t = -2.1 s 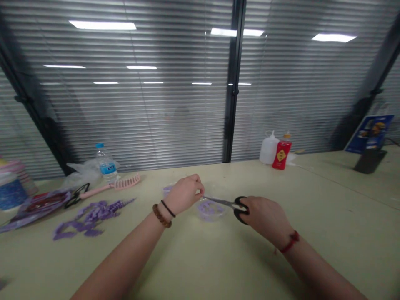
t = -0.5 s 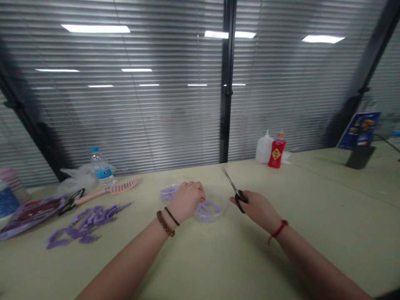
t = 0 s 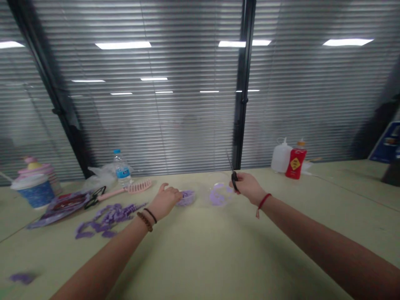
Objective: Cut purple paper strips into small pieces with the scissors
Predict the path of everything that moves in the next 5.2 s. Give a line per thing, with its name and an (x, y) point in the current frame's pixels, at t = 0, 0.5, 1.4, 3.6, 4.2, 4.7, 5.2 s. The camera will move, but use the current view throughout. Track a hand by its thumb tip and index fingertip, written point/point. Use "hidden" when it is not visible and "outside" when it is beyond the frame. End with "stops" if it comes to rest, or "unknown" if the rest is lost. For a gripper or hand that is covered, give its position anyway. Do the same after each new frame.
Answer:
black-handled scissors: (234, 174) (201, 194) (222, 182) (207, 166) (228, 192) (218, 194) (222, 199)
clear plastic bowl: (220, 194) (191, 194) (208, 192) (193, 191) stops
clear plastic bowl: (186, 198) (199, 215) (193, 217) (193, 217) (193, 217) (193, 217) (205, 229)
bunch of purple paper strips: (109, 219) (109, 219) (117, 218) (193, 190) stops
left hand: (179, 201)/(181, 202) (193, 224)/(199, 221) (133, 211)/(126, 201) (136, 231)/(135, 233) (189, 172)/(189, 174) (19, 284)/(40, 270) unknown
right hand: (230, 185)/(230, 186) (209, 192)/(204, 192) (217, 182)/(216, 185) (200, 170)/(204, 172) (222, 198)/(224, 199) (210, 198)/(213, 200) (221, 211)/(227, 207)

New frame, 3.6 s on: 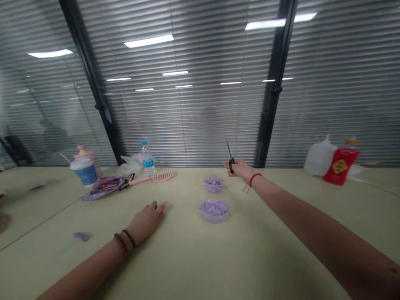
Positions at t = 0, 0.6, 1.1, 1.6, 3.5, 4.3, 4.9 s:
black-handled scissors: (231, 160) (253, 189) (242, 189) (248, 195) (271, 232) (244, 252) (239, 252)
clear plastic bowl: (214, 209) (214, 209) (214, 209) (230, 221) (235, 224) stops
purple paper strip: (81, 237) (81, 237) (87, 237) hidden (226, 270) (216, 214) (225, 232)
left hand: (163, 213)/(162, 215) (212, 165)/(212, 166) (82, 237)/(94, 231) unknown
right hand: (223, 164)/(227, 166) (245, 194)/(248, 195) (233, 193)/(236, 195) (246, 206)/(254, 204) (257, 259)/(259, 250) (243, 269)/(240, 279) (236, 260)/(237, 280)

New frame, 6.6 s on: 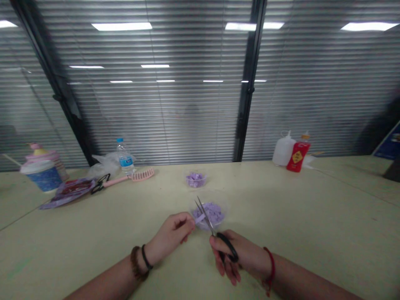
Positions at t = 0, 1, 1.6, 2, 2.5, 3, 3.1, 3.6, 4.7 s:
purple paper strip: (199, 219) (199, 218) (198, 217) (197, 218) (199, 221) (196, 212) (194, 208) (199, 220) (199, 220)
left hand: (197, 221)/(190, 232) (197, 221)/(192, 230) (193, 219)/(188, 229) (193, 220)/(188, 229) (194, 225)/(191, 232) (191, 213)/(187, 223) (190, 211)/(186, 221) (198, 220)/(193, 231) (196, 222)/(189, 231)
right hand: (208, 236)/(217, 260) (205, 241)/(218, 266) (208, 244)/(217, 269) (207, 243)/(216, 271) (206, 243)/(216, 269) (211, 227)/(217, 253) (212, 228)/(217, 256) (207, 240)/(216, 268) (206, 241)/(215, 267)

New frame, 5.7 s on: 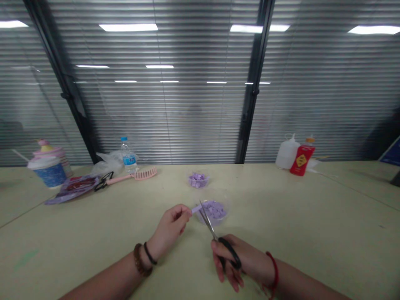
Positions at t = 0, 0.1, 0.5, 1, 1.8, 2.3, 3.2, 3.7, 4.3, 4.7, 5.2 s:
black-handled scissors: (216, 238) (216, 238) (216, 237) (219, 233) (215, 239) (220, 229) (216, 237) (215, 239) (213, 240) (221, 227) (218, 236)
purple paper strip: (196, 209) (199, 215) (202, 220) (196, 208) (201, 221) (194, 207) (201, 219) (197, 213) (198, 219) (194, 211) (196, 208)
left hand: (192, 211)/(189, 221) (195, 215)/(191, 224) (199, 221)/(196, 228) (192, 211)/(188, 221) (198, 221)/(192, 229) (190, 211)/(184, 220) (195, 220)/(189, 228) (192, 215)/(187, 224) (196, 218)/(191, 227) (193, 213)/(187, 223) (192, 212)/(189, 221)
right hand: (210, 240)/(217, 266) (208, 245)/(217, 268) (210, 239)/(216, 265) (212, 235)/(217, 261) (208, 244)/(218, 269) (212, 232)/(217, 255) (206, 245)/(220, 267) (206, 247)/(217, 269) (204, 248)/(218, 271) (214, 228)/(221, 250) (212, 236)/(216, 263)

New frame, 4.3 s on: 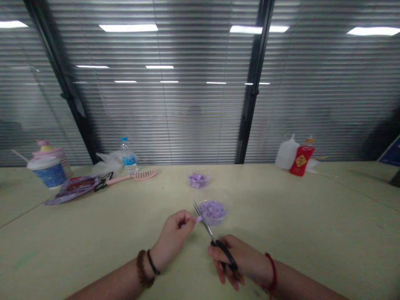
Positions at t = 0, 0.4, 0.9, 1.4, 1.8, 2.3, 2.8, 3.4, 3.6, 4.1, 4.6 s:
black-handled scissors: (214, 240) (221, 227) (218, 236) (219, 231) (218, 232) (218, 232) (218, 231) (218, 232) (218, 232) (218, 231) (217, 235)
purple paper strip: (199, 219) (194, 211) (197, 208) (202, 214) (201, 214) (200, 212) (202, 215) (201, 213) stops
right hand: (205, 248)/(218, 271) (215, 227)/(221, 250) (212, 236)/(217, 263) (212, 232)/(216, 256) (211, 232)/(215, 256) (210, 235)/(215, 258) (211, 232)/(215, 255) (210, 235)/(216, 258) (210, 235)/(216, 258) (211, 233)/(220, 256) (211, 236)/(216, 263)

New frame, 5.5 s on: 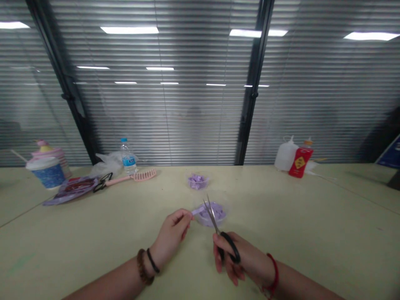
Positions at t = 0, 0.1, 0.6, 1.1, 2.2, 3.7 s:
black-handled scissors: (219, 232) (216, 238) (216, 238) (218, 234) (217, 235) (224, 218)
purple paper strip: (198, 211) (199, 214) (202, 221) (197, 213) (196, 211) hidden
left hand: (195, 214)/(193, 223) (196, 215)/(194, 225) (199, 220)/(199, 230) (194, 216)/(194, 224) (194, 215)/(190, 225) (191, 210)/(193, 216)
right hand: (211, 234)/(215, 258) (209, 242)/(216, 264) (207, 243)/(217, 266) (212, 233)/(216, 260) (211, 235)/(216, 263) (219, 219)/(219, 240)

